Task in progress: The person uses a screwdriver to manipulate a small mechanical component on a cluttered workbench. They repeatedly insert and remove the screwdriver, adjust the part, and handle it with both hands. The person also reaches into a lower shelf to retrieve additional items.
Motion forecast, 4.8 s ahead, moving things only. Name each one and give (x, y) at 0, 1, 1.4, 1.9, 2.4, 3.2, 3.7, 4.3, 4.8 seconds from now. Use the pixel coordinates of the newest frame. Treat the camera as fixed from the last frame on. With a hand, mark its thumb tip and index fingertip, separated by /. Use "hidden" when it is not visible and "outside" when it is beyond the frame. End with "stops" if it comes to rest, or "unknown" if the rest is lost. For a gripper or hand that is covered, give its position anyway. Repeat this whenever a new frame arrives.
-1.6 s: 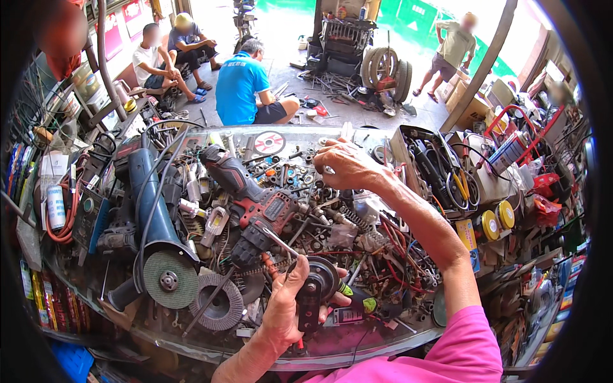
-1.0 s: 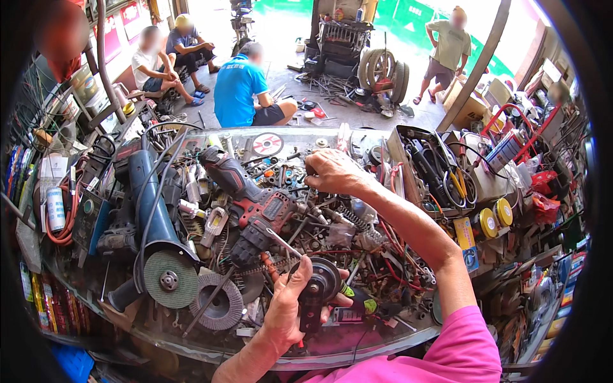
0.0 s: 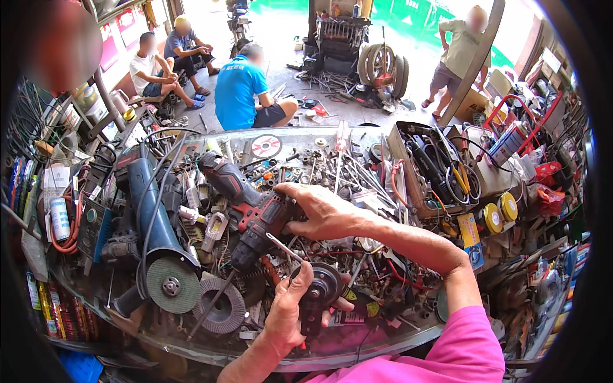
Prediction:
round black horn with metal bracket: (319, 288) (287, 286) (294, 273) (288, 268) (296, 274) (293, 274) (287, 274) (282, 275) (282, 273)
long screwdriver with green and black handle: (345, 294) (325, 284) (350, 254) (405, 271) (395, 288) (394, 281) (389, 274) (384, 273) (384, 267)
left hand: (300, 263)/(333, 272) (240, 261)/(295, 264) (246, 254)/(301, 244) (304, 274)/(294, 241) (326, 282)/(302, 245) (324, 278)/(296, 244) (321, 276)/(288, 244) (316, 276)/(282, 243) (314, 271)/(282, 240)
right hand: (289, 225)/(276, 188) (364, 329)/(351, 281) (392, 287)/(397, 248) (472, 284)/(463, 259) (463, 296)/(457, 266) (466, 286)/(452, 264) (458, 275)/(457, 243) (448, 279)/(450, 250) (445, 276)/(449, 238)

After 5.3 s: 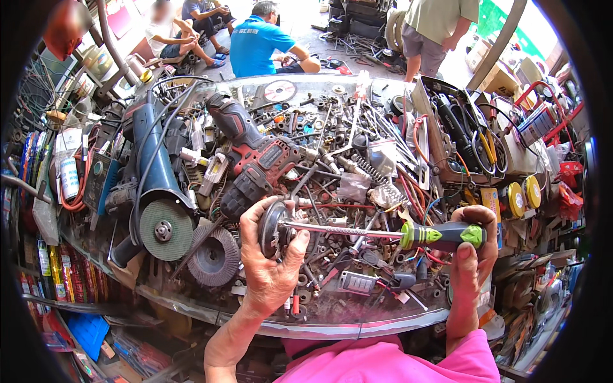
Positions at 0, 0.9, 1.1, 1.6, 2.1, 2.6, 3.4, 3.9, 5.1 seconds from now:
round black horn with metal bracket: (275, 231) (259, 232) (254, 233) (251, 236) (258, 241) (258, 241) (265, 238) stops
long screwdriver with green and black handle: (390, 235) (375, 238) (370, 241) (368, 247) (372, 250) (372, 251) (375, 252) (380, 252) (381, 244)
left hand: (308, 236)/(276, 201) (292, 234)/(261, 203) (286, 234)/(258, 205) (280, 236)/(258, 208) (283, 240)/(262, 212) (284, 240)/(264, 213) (300, 241)/(264, 205) stops
right hand: (466, 248)/(469, 209) (435, 265)/(456, 214) (427, 266)/(450, 208) (441, 260)/(444, 214) (456, 239)/(440, 225) (462, 243)/(444, 222) (448, 267)/(453, 224) (454, 259)/(455, 221) (452, 254)/(454, 203)

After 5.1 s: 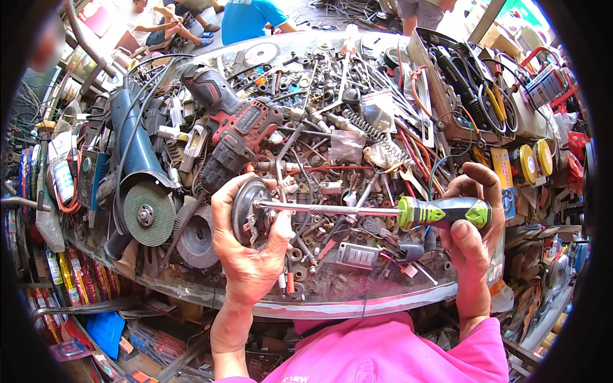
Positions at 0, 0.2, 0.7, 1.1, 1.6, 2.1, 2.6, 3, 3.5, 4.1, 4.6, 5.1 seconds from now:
long screwdriver with green and black handle: (381, 212) (387, 216) (383, 219) (381, 218) (380, 220) (374, 222) (364, 214) (361, 217) (382, 224) (378, 230) (387, 234) (376, 233)
left hand: (288, 216)/(249, 176) (293, 218)/(258, 178) (291, 214)/(255, 178) (290, 211)/(254, 178) (287, 212)/(252, 180) (283, 211)/(250, 181) (271, 210)/(236, 195) (269, 208)/(235, 204) (280, 214)/(247, 202) (276, 214)/(244, 178) (286, 222)/(256, 187) (274, 217)/(249, 187)
right hand: (466, 224)/(465, 163) (478, 222)/(473, 174) (471, 241)/(469, 189) (454, 244)/(471, 183) (447, 245)/(467, 180) (435, 252)/(461, 181) (411, 235)/(453, 184) (406, 239)/(443, 193) (455, 244)/(464, 196) (420, 265)/(468, 205) (423, 266)/(471, 208) (413, 263)/(462, 208)

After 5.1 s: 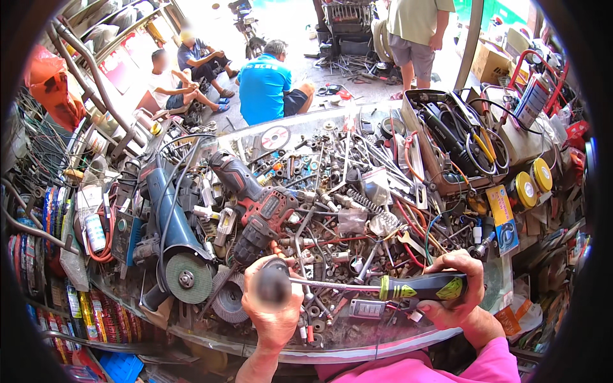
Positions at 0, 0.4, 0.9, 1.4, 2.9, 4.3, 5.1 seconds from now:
round black horn with metal bracket: (274, 281) (281, 282) (281, 283) (283, 283) (259, 269) (277, 273) (338, 306)
long screwdriver with green and black handle: (376, 288) (384, 288) (382, 288) (385, 285) (443, 210) (419, 210) (410, 215)
left hand: (295, 281)/(274, 259) (301, 283)/(282, 261) (304, 283)/(283, 260) (307, 283)/(287, 261) (260, 295)/(245, 234) (287, 296)/(271, 235) (353, 338)/(348, 275)
right hand: (411, 309)/(447, 258) (420, 308)/(460, 248) (424, 312)/(462, 252) (434, 313)/(461, 249) (500, 249)/(503, 215) (463, 241)/(479, 215) (435, 245)/(446, 222)

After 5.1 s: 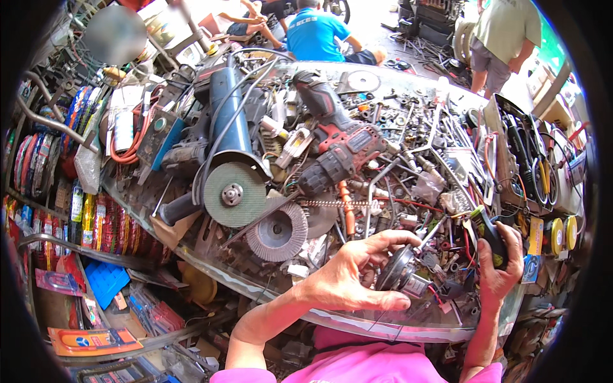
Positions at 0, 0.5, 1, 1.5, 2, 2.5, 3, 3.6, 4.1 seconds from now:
round black horn with metal bracket: (397, 271) (355, 234) (342, 217) (341, 215) (345, 222) (354, 229) (349, 228) (346, 233) (342, 228)
long screwdriver with green and black handle: (472, 206) (474, 223) (440, 268) (467, 251) (445, 273) (442, 268) (441, 268) (435, 271) (432, 270)
left hand: (402, 310)/(415, 240) (356, 258)/(362, 204) (335, 220)/(349, 194) (358, 232)/(348, 194) (371, 237)/(345, 196) (386, 241)/(352, 198) (382, 242)/(347, 198) stops
right hand: (483, 243)/(500, 225) (494, 265)/(501, 245) (469, 293)/(484, 265) (496, 279)/(508, 253) (476, 304)/(496, 271) (474, 300)/(494, 270) (473, 298)/(489, 268) (479, 282)/(473, 268) (475, 286)/(471, 270)

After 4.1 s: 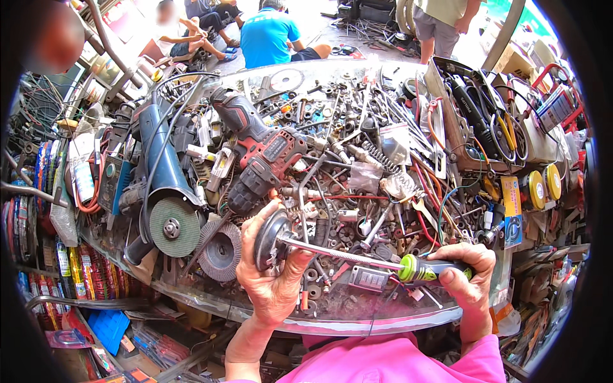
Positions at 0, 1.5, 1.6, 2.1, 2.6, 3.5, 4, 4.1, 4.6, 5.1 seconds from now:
round black horn with metal bracket: (272, 241) (279, 237) (278, 239) (279, 241) (279, 242) (284, 247) (280, 248) stops
long screwdriver with green and black handle: (386, 264) (387, 264) (386, 264) (386, 264) (384, 266) (396, 252) (396, 257) (393, 255) stops
left hand: (309, 250)/(272, 208) (311, 252)/(289, 213) (312, 251)/(288, 215) (314, 250)/(291, 221) (318, 251)/(292, 223) (318, 249)/(294, 221) (308, 250)/(286, 221) stops
right hand: (438, 275)/(434, 256) (434, 283)/(435, 258) (434, 283)/(435, 257) (432, 287)/(435, 256) (429, 288)/(433, 257) (479, 256)/(471, 206) (454, 278)/(472, 225) (465, 271)/(470, 221) (461, 271)/(473, 221) (466, 265)/(476, 223)

